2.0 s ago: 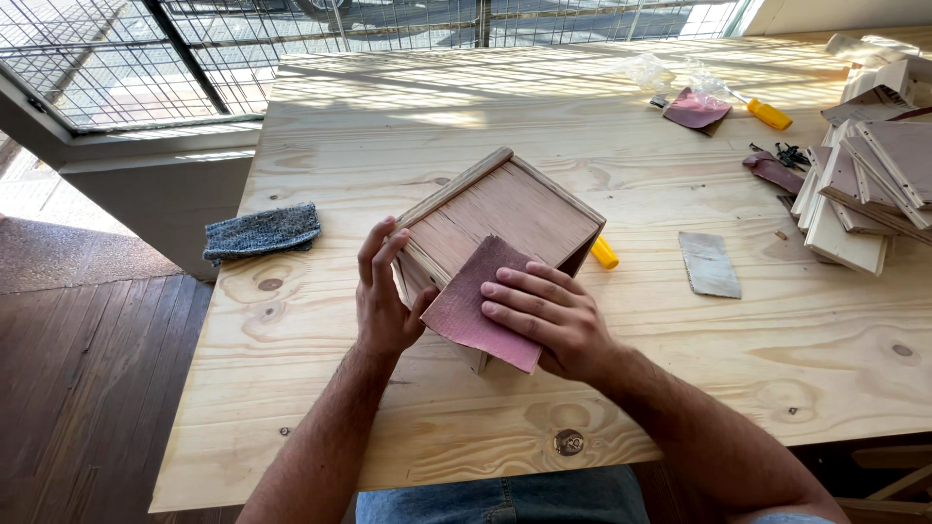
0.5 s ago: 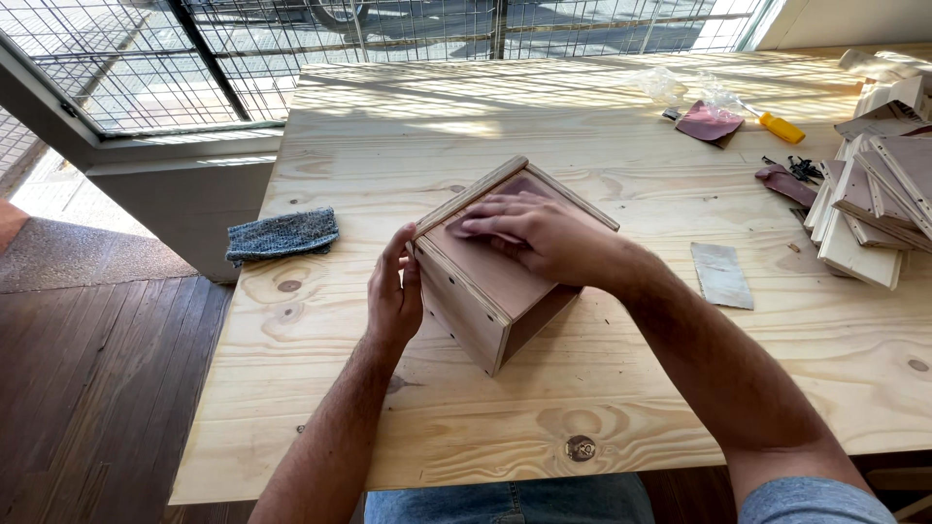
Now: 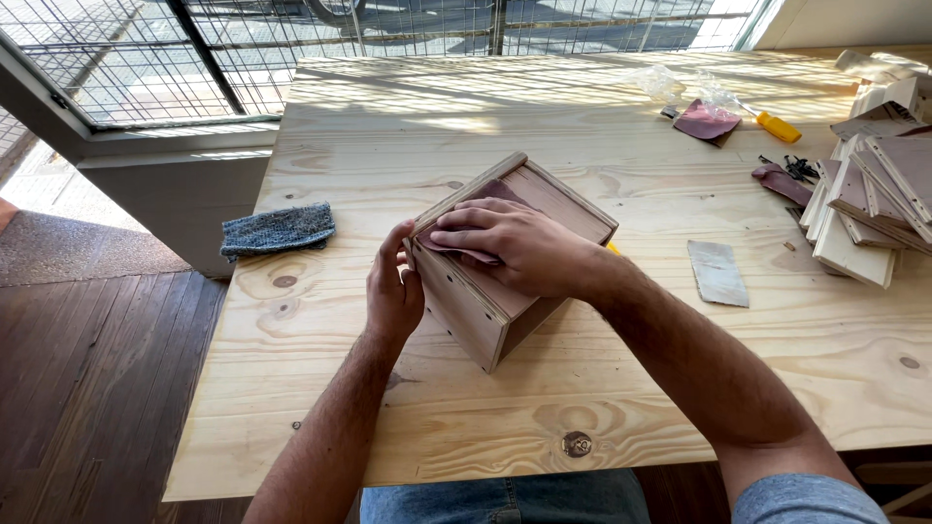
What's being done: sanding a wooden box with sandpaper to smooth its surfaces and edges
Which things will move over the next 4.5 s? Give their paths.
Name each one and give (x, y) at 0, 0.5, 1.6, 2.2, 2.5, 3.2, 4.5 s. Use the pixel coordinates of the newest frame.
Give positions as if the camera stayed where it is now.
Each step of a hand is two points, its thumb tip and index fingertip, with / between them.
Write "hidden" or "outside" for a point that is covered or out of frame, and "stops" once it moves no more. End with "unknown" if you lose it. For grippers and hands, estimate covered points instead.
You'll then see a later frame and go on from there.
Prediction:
large maroon sandpaper sheet: (478, 221) (501, 210) (508, 208) (515, 200) (508, 206) (508, 204) (470, 231)
right hand: (456, 260)/(428, 244) (477, 240)/(451, 224) (505, 245)/(498, 182) (506, 229)/(510, 179) (498, 242)/(507, 179) (503, 243)/(508, 179) (474, 272)/(472, 206)

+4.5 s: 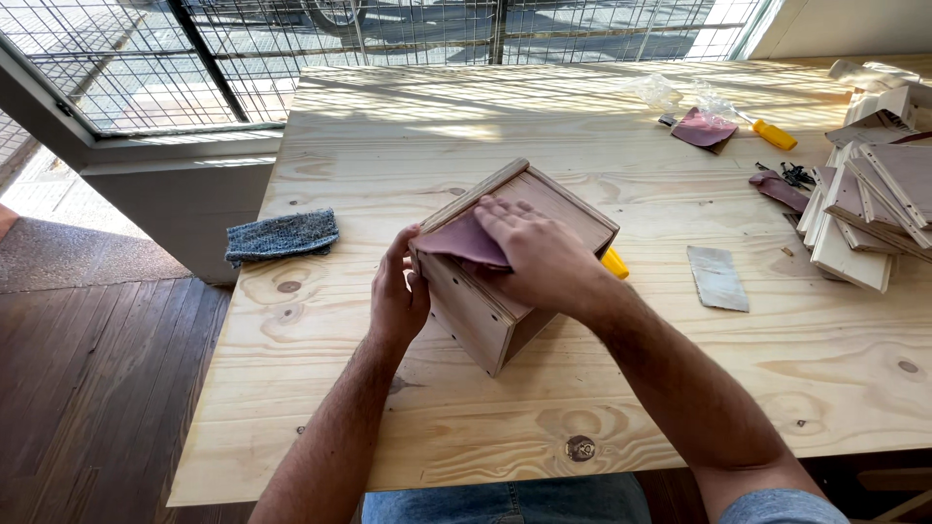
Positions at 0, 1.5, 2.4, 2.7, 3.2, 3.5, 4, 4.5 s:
large maroon sandpaper sheet: (473, 236) (520, 313) (536, 323) (547, 312) (558, 316) (573, 295) (543, 324) (573, 278)
left hand: (408, 273)/(413, 226) (418, 261)/(414, 228) (415, 259)/(418, 228) (414, 259)/(417, 228) (419, 263)/(423, 226) (478, 311)/(471, 263) stops
right hand: (478, 276)/(475, 211) (513, 342)/(473, 315) (533, 351)/(503, 317) (537, 344)/(512, 304) (547, 344)/(526, 304) (564, 322)/(546, 280) (533, 362)/(514, 312) (562, 306)/(550, 262)

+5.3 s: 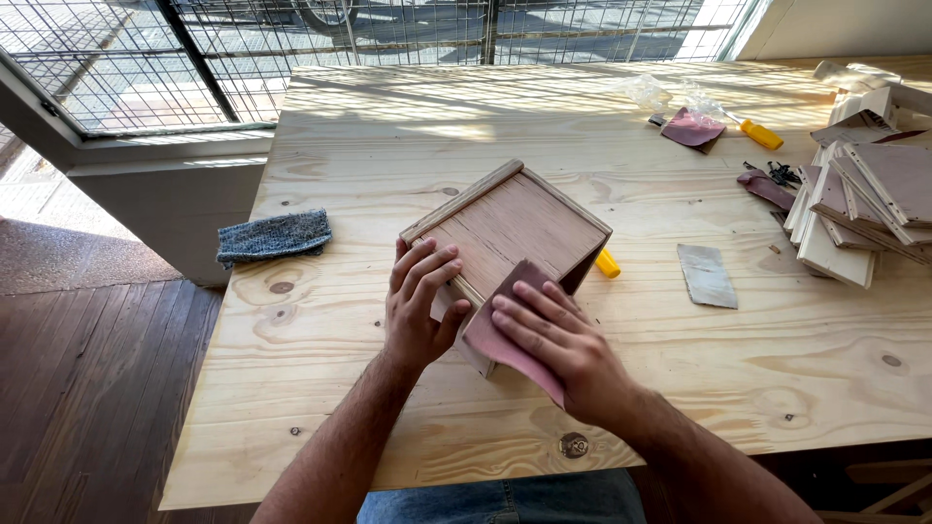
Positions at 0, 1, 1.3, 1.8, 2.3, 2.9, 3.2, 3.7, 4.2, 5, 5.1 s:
wooden box: (504, 262) (505, 263) (504, 262) (505, 263) (504, 263) (505, 260) (478, 259) (467, 260) stops
large maroon sandpaper sheet: (523, 327) (519, 313) (525, 311) (569, 262) (536, 307) (619, 231) (551, 304) (556, 281) (520, 325) (535, 266) (523, 313)
left hand: (472, 308)/(462, 263) (460, 298)/(463, 263) (457, 297)/(462, 263) (457, 297)/(462, 261) (461, 302)/(462, 263) (486, 322)/(466, 264) (410, 273)/(429, 265) (452, 271)/(453, 273) (444, 267)/(437, 271) (436, 269)/(441, 256) (438, 269)/(441, 255)
right hand: (512, 363)/(489, 321) (516, 343)/(490, 311) (523, 339)/(497, 307) (563, 290)/(549, 254) (530, 333)/(506, 301) (620, 251)/(606, 210) (553, 325)/(526, 294) (552, 308)/(527, 276) (515, 359)/(483, 333) (525, 298)/(511, 262) (513, 344)/(492, 316)

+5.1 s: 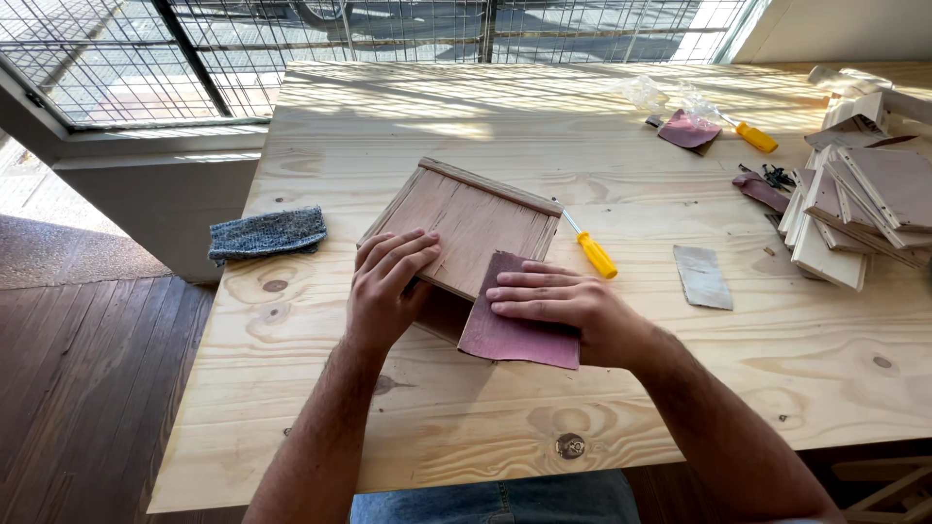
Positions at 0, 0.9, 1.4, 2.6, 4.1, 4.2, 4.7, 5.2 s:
large maroon sandpaper sheet: (523, 310) (529, 269) (524, 277) (524, 316) (529, 267) (515, 293) (500, 260) (450, 279)
left hand: (436, 266)/(439, 251) (436, 264)/(441, 257) (437, 264)/(440, 255) (434, 260)/(439, 252) (436, 260)/(439, 251) (434, 262)/(439, 252) (395, 259)/(391, 234) (396, 252)/(393, 233)
right hand: (512, 342)/(491, 313) (532, 301)/(507, 276) (531, 310)/(503, 285) (531, 359)/(497, 326) (528, 297)/(507, 263) (516, 325)/(492, 287) (506, 291)/(475, 264) (464, 313)/(425, 287)

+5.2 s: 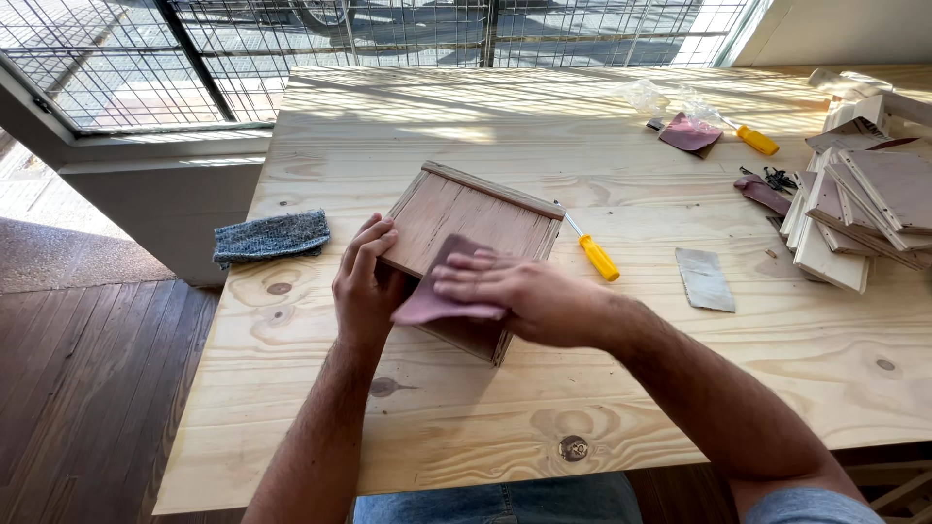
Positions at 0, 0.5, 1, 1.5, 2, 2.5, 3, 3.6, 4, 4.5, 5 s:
large maroon sandpaper sheet: (453, 282) (469, 248) (452, 285) (488, 259) (527, 279) (529, 293) (540, 298) (536, 299) (545, 269) (562, 253) (621, 220)
left hand: (399, 256)/(397, 237) (399, 257)/(397, 237) (394, 252)/(395, 239) (398, 254)/(399, 239) (399, 255)/(400, 240) (397, 252)/(398, 239) (399, 254)/(401, 239) (397, 255)/(400, 239) (401, 254)/(400, 240) (383, 262)/(374, 247) (382, 252)/(380, 256)
right hand: (467, 316)/(429, 291) (475, 277)/(442, 255) (467, 314)/(427, 295) (505, 286)/(473, 262) (539, 305)/(505, 276) (535, 324)/(509, 289) (553, 337)/(518, 297) (549, 336)/(511, 296) (545, 301)/(527, 263) (568, 289)/(552, 249) (636, 235)/(628, 229)

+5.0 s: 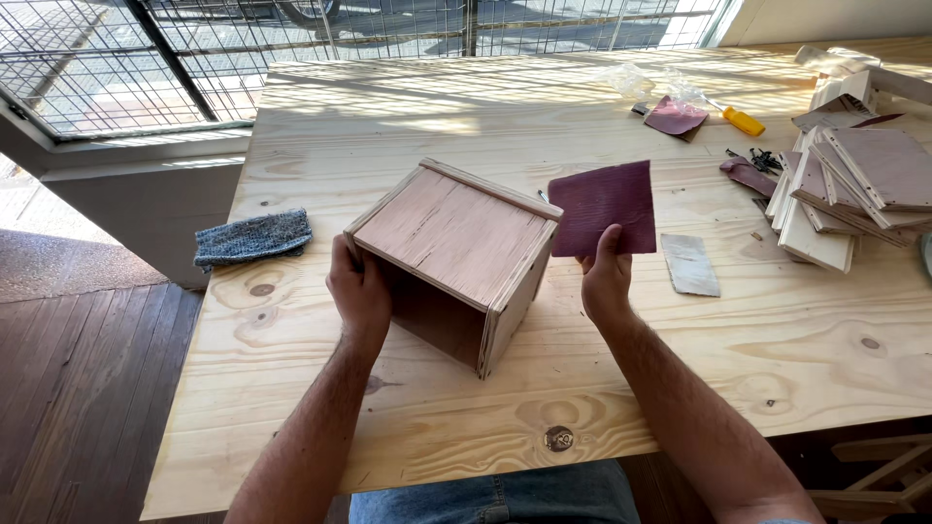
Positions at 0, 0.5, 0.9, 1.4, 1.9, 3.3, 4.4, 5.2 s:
wooden box: (456, 265) (504, 258) (485, 233) (489, 245) (489, 250) stops
large maroon sandpaper sheet: (601, 208) (618, 156) (564, 140) (547, 129) (494, 174) (453, 188) (458, 219) (482, 256)
left hand: (362, 251)/(360, 255) (415, 231)/(398, 209) (444, 225)/(405, 188) (461, 236)/(414, 195) (448, 299)/(445, 241) (480, 292)/(470, 303) stops
right hand: (617, 223)/(609, 218) (625, 199)/(623, 176) (556, 169)/(547, 159) (544, 166)/(531, 165) (516, 190)/(485, 158) (446, 221)/(413, 190) (462, 257)/(419, 240) (489, 295)/(443, 273)

